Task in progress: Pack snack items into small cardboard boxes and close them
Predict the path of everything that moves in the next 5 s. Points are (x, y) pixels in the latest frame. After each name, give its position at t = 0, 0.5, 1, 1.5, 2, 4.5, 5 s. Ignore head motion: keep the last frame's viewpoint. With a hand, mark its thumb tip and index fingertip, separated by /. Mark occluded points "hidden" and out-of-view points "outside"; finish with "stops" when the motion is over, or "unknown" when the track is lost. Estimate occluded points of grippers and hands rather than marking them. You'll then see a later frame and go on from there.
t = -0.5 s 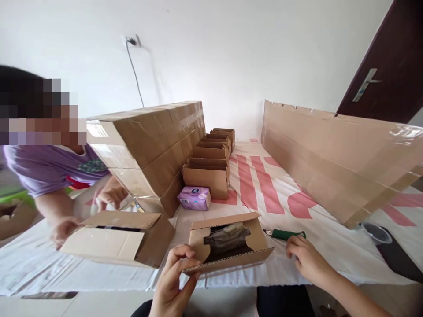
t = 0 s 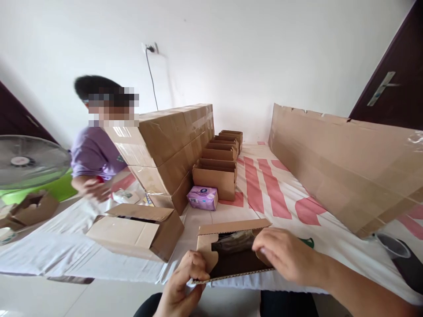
small cardboard box: (235, 253) (228, 252) (231, 250) (221, 239) (221, 223) hidden (213, 194)
white snack packet: (235, 242) (229, 245) (224, 247) (234, 204) (247, 189) hidden (220, 219)
left hand: (204, 278)/(207, 285) (207, 278)/(209, 279) (195, 267)/(196, 268) (189, 242)/(189, 235) (196, 215)/(191, 204) unknown
right hand: (265, 248)/(255, 251) (246, 248)/(246, 244) (241, 234)/(240, 239) (265, 191)/(259, 194) (268, 177)/(266, 183) unknown

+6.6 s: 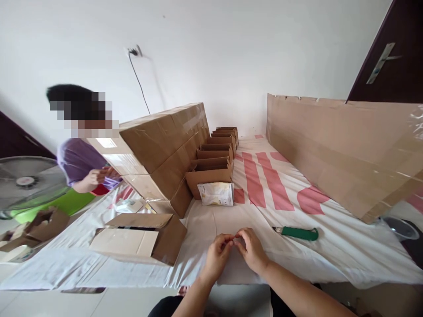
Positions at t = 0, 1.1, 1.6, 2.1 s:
left hand: (230, 242)/(235, 239) (229, 249)/(227, 250) (230, 250)/(228, 248) (231, 253)/(231, 251)
right hand: (236, 241)/(236, 239) (232, 250)/(231, 250) (302, 258)/(301, 263) (318, 263)/(313, 265)

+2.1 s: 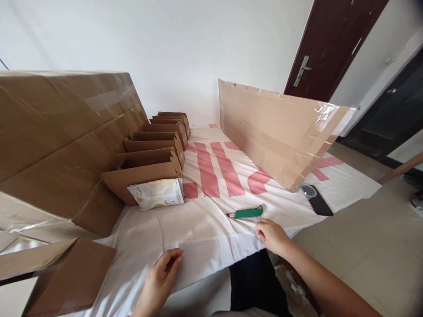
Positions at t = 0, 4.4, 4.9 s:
small cardboard box: (50, 278) (120, 260) (183, 236)
left hand: (181, 257)/(182, 254) (38, 282)/(54, 268) (128, 248)/(141, 237)

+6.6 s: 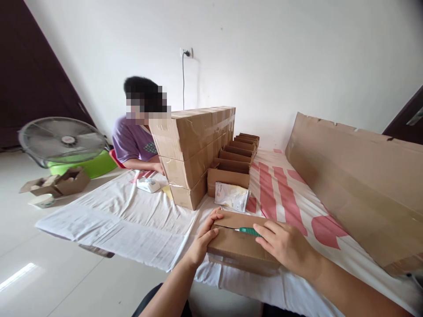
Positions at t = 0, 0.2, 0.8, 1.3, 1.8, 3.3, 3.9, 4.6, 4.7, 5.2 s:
green utility knife: (250, 232) (271, 236) (247, 235) (279, 240) (305, 248) (305, 260) stops
left hand: (217, 229)/(222, 218) (217, 228)/(222, 217) (217, 228)/(221, 217) (216, 228)/(221, 216) (216, 228)/(218, 210) stops
right hand: (259, 235)/(253, 228) (285, 242)/(277, 234) (261, 241)/(251, 233) (293, 246)/(282, 236) (312, 257)/(305, 244) (247, 229)/(242, 225) (250, 220)/(251, 217) (321, 258)/(319, 257) (336, 274)/(331, 272) outside/(349, 310)

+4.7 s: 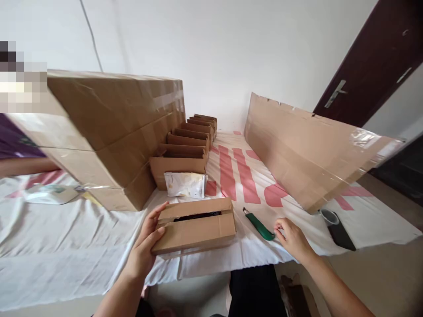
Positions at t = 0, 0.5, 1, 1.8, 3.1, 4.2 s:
small cardboard box: (194, 225) (194, 226) (194, 226) (195, 226) (217, 237) (213, 243)
left hand: (164, 223)/(165, 206) (167, 222)/(167, 205) (167, 221)/(166, 205) (165, 223)/(165, 206) (190, 281)/(171, 223) (180, 290)/(202, 251)
right hand: (279, 228)/(276, 228) (291, 255)/(287, 249) (289, 247)/(286, 250) (285, 242)/(285, 238) (235, 257)/(236, 239) (235, 248)/(244, 245)

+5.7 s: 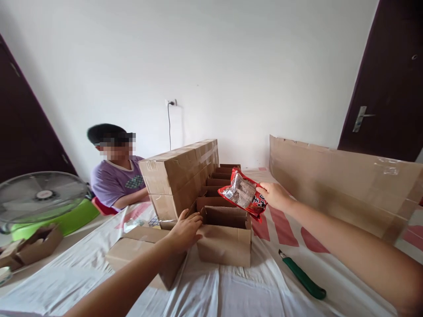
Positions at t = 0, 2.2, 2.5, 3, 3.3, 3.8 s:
small cardboard box: (224, 236) hidden (210, 227) (215, 219) (218, 215) (222, 208)
red snack packet: (243, 194) (222, 268) (223, 261) (228, 250) (230, 243) (233, 231)
right hand: (258, 188)/(260, 196) (234, 283)/(233, 261) (233, 275)/(236, 254) (239, 269)/(245, 247) (241, 268)/(249, 244) (242, 271)/(247, 244)

